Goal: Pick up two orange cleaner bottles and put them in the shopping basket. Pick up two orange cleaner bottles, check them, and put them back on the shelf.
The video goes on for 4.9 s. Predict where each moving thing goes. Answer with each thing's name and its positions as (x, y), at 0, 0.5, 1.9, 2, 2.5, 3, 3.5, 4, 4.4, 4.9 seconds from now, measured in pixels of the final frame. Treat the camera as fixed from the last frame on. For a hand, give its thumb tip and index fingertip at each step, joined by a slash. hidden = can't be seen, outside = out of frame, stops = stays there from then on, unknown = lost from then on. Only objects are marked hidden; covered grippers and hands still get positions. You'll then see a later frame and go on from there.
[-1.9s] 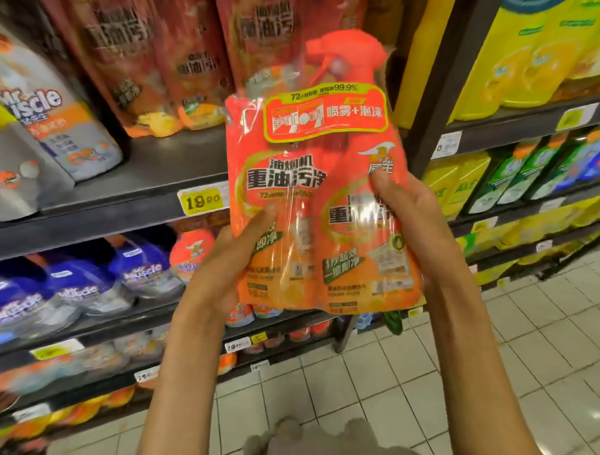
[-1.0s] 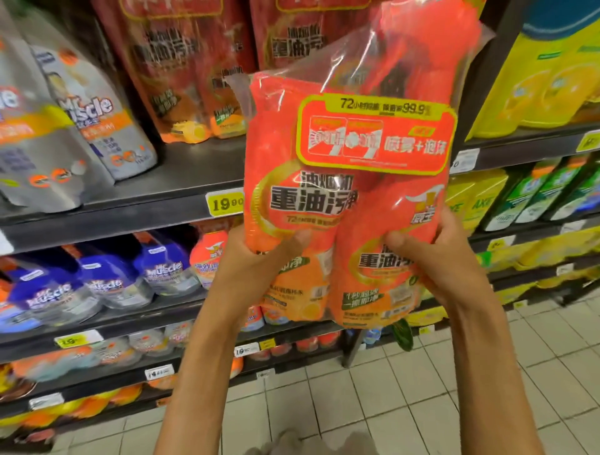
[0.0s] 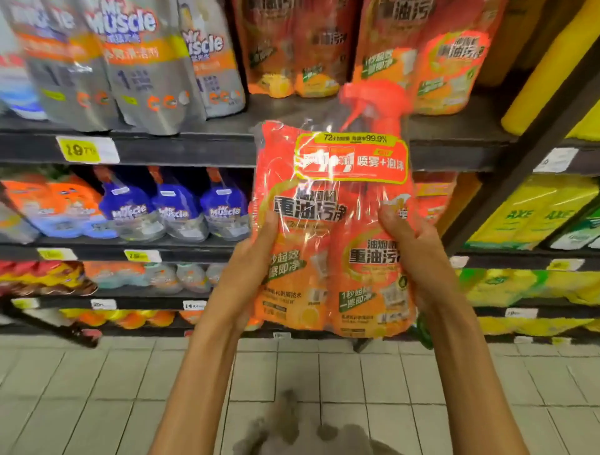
orange cleaner spray and refill pack: (335, 225) outside hidden hidden hidden outside outside outside hidden hidden
left hand: (279, 213)/(310, 226) outside unknown
right hand: (376, 210)/(367, 205) outside/(84, 435) unknown

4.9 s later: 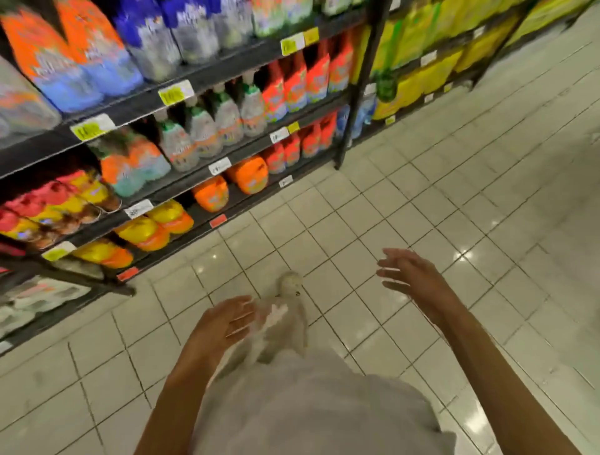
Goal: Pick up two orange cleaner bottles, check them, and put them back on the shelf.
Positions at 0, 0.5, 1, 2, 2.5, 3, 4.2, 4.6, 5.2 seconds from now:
left hand: (242, 301)/(254, 296) (330, 52)/(339, 53) outside outside outside outside outside outside outside
right hand: (389, 254)/(379, 252) (420, 93)/(412, 95) outside outside outside outside outside outside outside

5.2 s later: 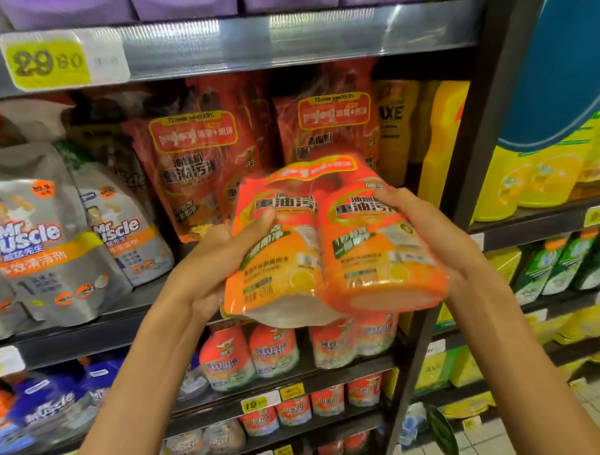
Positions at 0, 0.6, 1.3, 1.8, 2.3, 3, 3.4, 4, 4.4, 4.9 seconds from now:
orange cleaner spray and refill pack: (328, 235) (321, 217) (347, 222) (372, 221) (319, 273) (335, 248) (330, 260) (320, 230) (328, 247) (307, 218)
left hand: (275, 214)/(285, 228) (281, 244)/(284, 231) (298, 259)/(297, 238) (344, 265)/(320, 234) (308, 282)/(319, 271) (285, 262)/(299, 261) unknown
right hand: (366, 194)/(345, 196) (349, 254)/(366, 193) (386, 299)/(386, 221) (341, 281)/(388, 210) (389, 214)/(375, 201) (389, 218)/(378, 211) (379, 219)/(358, 228) (384, 203)/(363, 194) (382, 210)/(357, 220) (305, 223)/(315, 173)

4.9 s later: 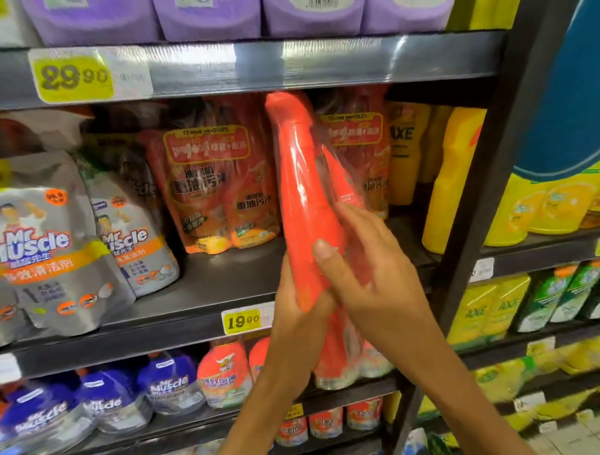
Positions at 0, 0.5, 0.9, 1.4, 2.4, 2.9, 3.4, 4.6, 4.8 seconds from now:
orange cleaner spray and refill pack: (321, 239) (397, 256) (367, 278) (333, 266) (345, 269) (340, 275) (340, 270) (326, 189) (328, 184)
left hand: (353, 265)/(327, 230) (339, 265)/(360, 238) (317, 267)/(325, 264) (295, 262)/(294, 248) (310, 288)/(313, 280) (286, 269)/(304, 284) (281, 268)/(301, 278) (300, 212)/(300, 204) (304, 207)/(305, 203)
right hand: (320, 247)/(330, 194) (393, 240)/(392, 206) (428, 243)/(397, 245) (388, 281)/(359, 251) (408, 266)/(375, 251) (386, 242)/(361, 252) (389, 238)/(354, 244) (365, 183)/(363, 177) (366, 178)/(373, 179)

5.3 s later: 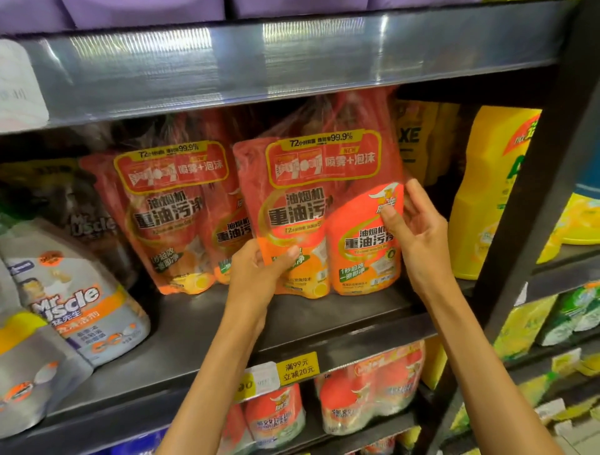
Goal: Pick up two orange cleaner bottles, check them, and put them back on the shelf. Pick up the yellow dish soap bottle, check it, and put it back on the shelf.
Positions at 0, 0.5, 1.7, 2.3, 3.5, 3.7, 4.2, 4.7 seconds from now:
orange cleaner spray and refill pack: (321, 205) (330, 197) (349, 199) stops
yellow AXE dish soap bottle: (489, 188) (489, 188) (489, 188) (489, 188) (511, 171) (530, 187) outside outside
left hand: (297, 248)/(291, 236) (303, 235)/(285, 236) (371, 296)/(368, 242) (566, 264)/(507, 230) (528, 214)/(460, 217) (528, 233)/(493, 233) outside outside
right hand: (383, 206)/(395, 174) (386, 195)/(384, 198) (498, 331)/(477, 296) outside (545, 187)/(552, 133) (574, 187)/(576, 124) outside outside

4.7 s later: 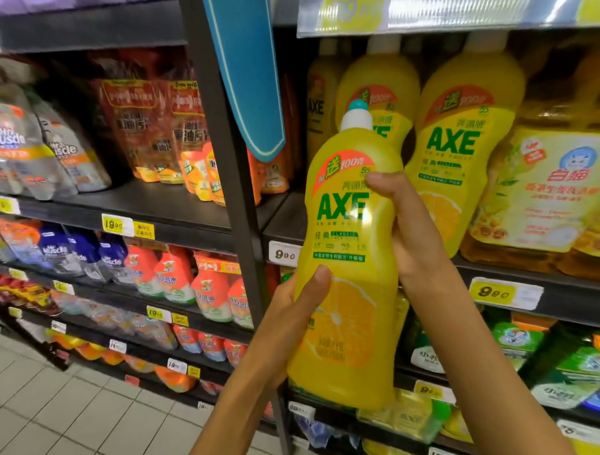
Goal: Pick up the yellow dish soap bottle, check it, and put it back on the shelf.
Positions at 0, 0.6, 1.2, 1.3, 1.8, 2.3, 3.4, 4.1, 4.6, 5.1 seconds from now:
yellow AXE dish soap bottle: (350, 258) (335, 248) (332, 248) (340, 260) (363, 251) (360, 254) (338, 279) (343, 256) (361, 249) (376, 240)
left hand: (333, 271)/(344, 265) (291, 266)/(335, 281) (302, 338)/(331, 299) (301, 349)/(337, 315) (327, 296)/(361, 296) (320, 284)/(361, 279) (311, 322)/(338, 322) (344, 343)/(352, 319) (342, 332)/(330, 271) (338, 320)/(338, 273)
right hand: (362, 180)/(340, 173) (349, 140)/(314, 148) (332, 147)/(347, 136) (354, 145)/(342, 143) (378, 148)/(371, 140) (387, 128)/(343, 146) (320, 170)/(322, 173) (346, 129)/(328, 145) (381, 278)/(378, 172) (467, 210)/(383, 168)

